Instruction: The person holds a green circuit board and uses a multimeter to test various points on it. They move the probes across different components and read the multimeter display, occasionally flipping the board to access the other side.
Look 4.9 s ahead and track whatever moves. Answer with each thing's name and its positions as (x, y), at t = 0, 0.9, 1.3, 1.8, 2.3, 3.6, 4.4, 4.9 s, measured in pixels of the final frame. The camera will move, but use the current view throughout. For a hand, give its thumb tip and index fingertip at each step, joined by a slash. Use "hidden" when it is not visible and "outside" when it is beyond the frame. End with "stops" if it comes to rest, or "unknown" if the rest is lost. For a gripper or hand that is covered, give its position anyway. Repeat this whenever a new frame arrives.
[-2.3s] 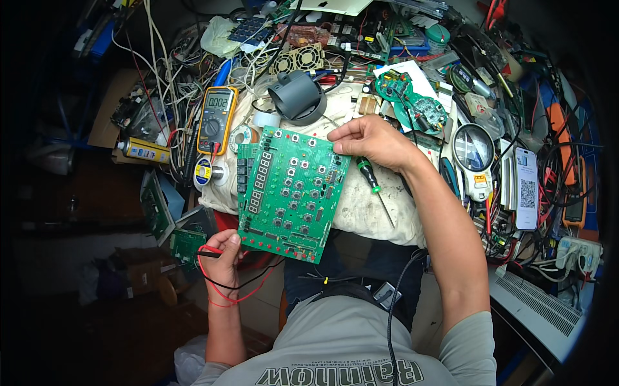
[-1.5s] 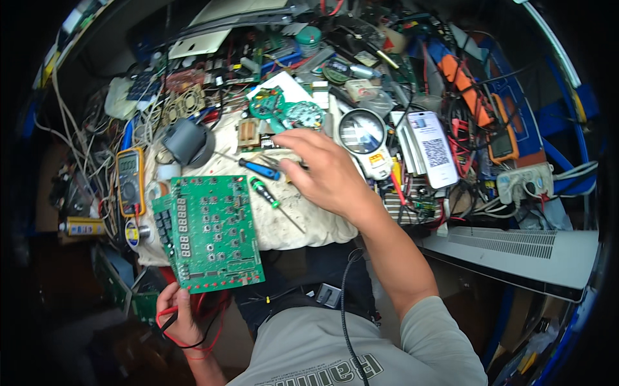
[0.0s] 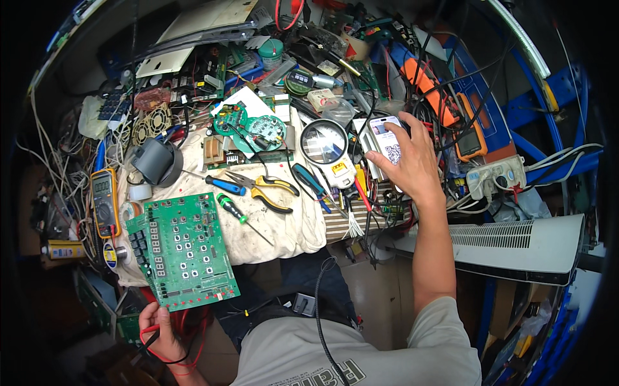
red and black multimeter probes: (152, 332) (153, 333) (153, 333) (152, 333) (158, 335) (141, 329) (138, 326) (136, 325)
left hand: (161, 310)/(155, 302) (162, 308)/(156, 302) (162, 310)/(156, 303) (164, 310)/(153, 298) (174, 311)/(168, 300) (149, 306)/(148, 299) (147, 302)/(146, 296) (145, 301)/(144, 295)
right hand: (371, 155)/(391, 127) (365, 157)/(382, 126) (368, 155)/(386, 122) (287, 214)/(285, 178) (223, 194)/(217, 181) (196, 205)/(190, 196) (198, 201)/(192, 196) (198, 198)/(192, 195)

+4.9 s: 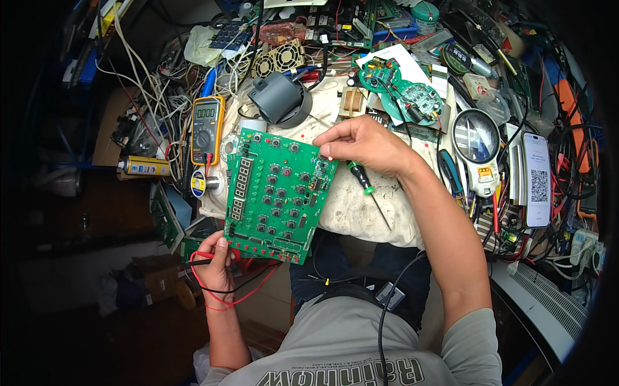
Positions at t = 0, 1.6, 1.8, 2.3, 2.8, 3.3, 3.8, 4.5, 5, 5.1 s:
right hand: (323, 151)/(315, 146) (335, 156)/(322, 137) (336, 156)/(323, 135) (337, 158)/(322, 135) (337, 162)/(320, 137) (335, 166)/(319, 139) (335, 167)/(318, 139) (334, 165)/(319, 139) stops

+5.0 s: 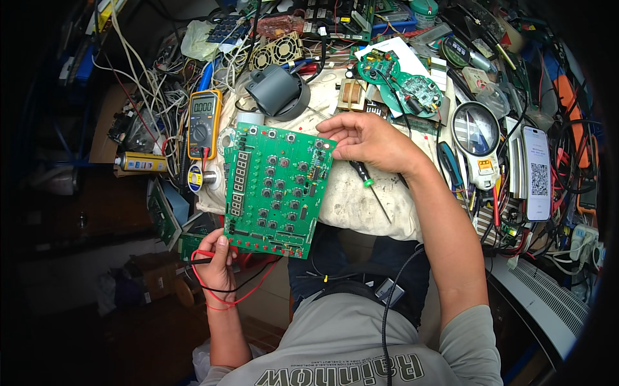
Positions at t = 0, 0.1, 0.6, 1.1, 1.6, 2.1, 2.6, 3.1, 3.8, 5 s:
red and black multimeter probes: (203, 258) (203, 258) (203, 258) (203, 258) (203, 257) (203, 257) (203, 257) (205, 260) (206, 263) (224, 281)

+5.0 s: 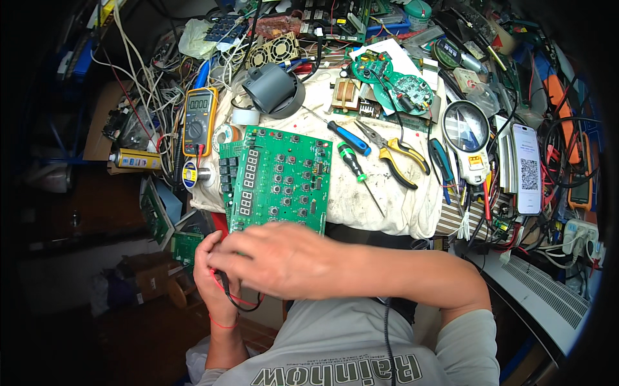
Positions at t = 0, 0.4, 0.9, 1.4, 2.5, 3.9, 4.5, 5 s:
red and black multimeter probes: (219, 276) (224, 283) (335, 214) (398, 209) (382, 195) (352, 153) (354, 156) (342, 176)
left hand: (235, 253)/(217, 233) (239, 257)/(219, 235) (235, 250)/(224, 232) stops
right hand: (250, 277)/(229, 261) (228, 282)/(214, 268) (348, 227)/(347, 212) (397, 208)/(398, 200) (379, 192)/(376, 182) (341, 149)/(336, 141) (341, 159)/(338, 151) (337, 182)/(336, 174)

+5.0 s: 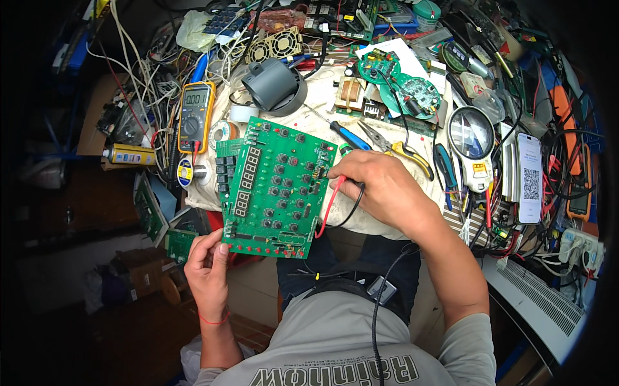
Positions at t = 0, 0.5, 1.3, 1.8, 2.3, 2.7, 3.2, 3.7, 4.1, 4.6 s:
red and black multimeter probes: (344, 179) (352, 164) (349, 157) (346, 161) (348, 160) (350, 159) (348, 162) (348, 159) stops
right hand: (339, 185)/(338, 176) (341, 173)/(331, 160) (335, 165)/(330, 150) (334, 170)/(323, 150) (333, 170)/(324, 151) (333, 170)/(325, 153) (332, 171)/(325, 156) (333, 170)/(329, 158) stops

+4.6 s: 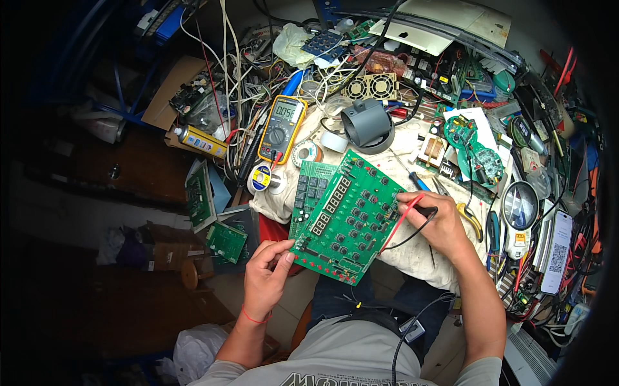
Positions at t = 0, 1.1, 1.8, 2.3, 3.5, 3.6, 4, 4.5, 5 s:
green circuit board with digit displays and buttons: (348, 218) (348, 217) (347, 218) (350, 218) (350, 218) (349, 218) (351, 219) (351, 220) (374, 230)
red and black multimeter probes: (416, 206) (418, 204) (417, 203) (441, 203) (560, 304) (564, 313) (502, 276) (437, 257) (467, 257)
left hand: (292, 255)/(294, 242) (292, 255)/(293, 241) (289, 255)/(290, 243) (288, 254)/(289, 242) (288, 253)/(289, 240) (288, 253)/(289, 240) (289, 255)/(290, 241) (291, 257)/(292, 243) (328, 293)/(327, 274)
right hand: (404, 210)/(401, 200) (406, 209)/(403, 201) (404, 208)/(404, 203) (449, 217)/(447, 215) unknown

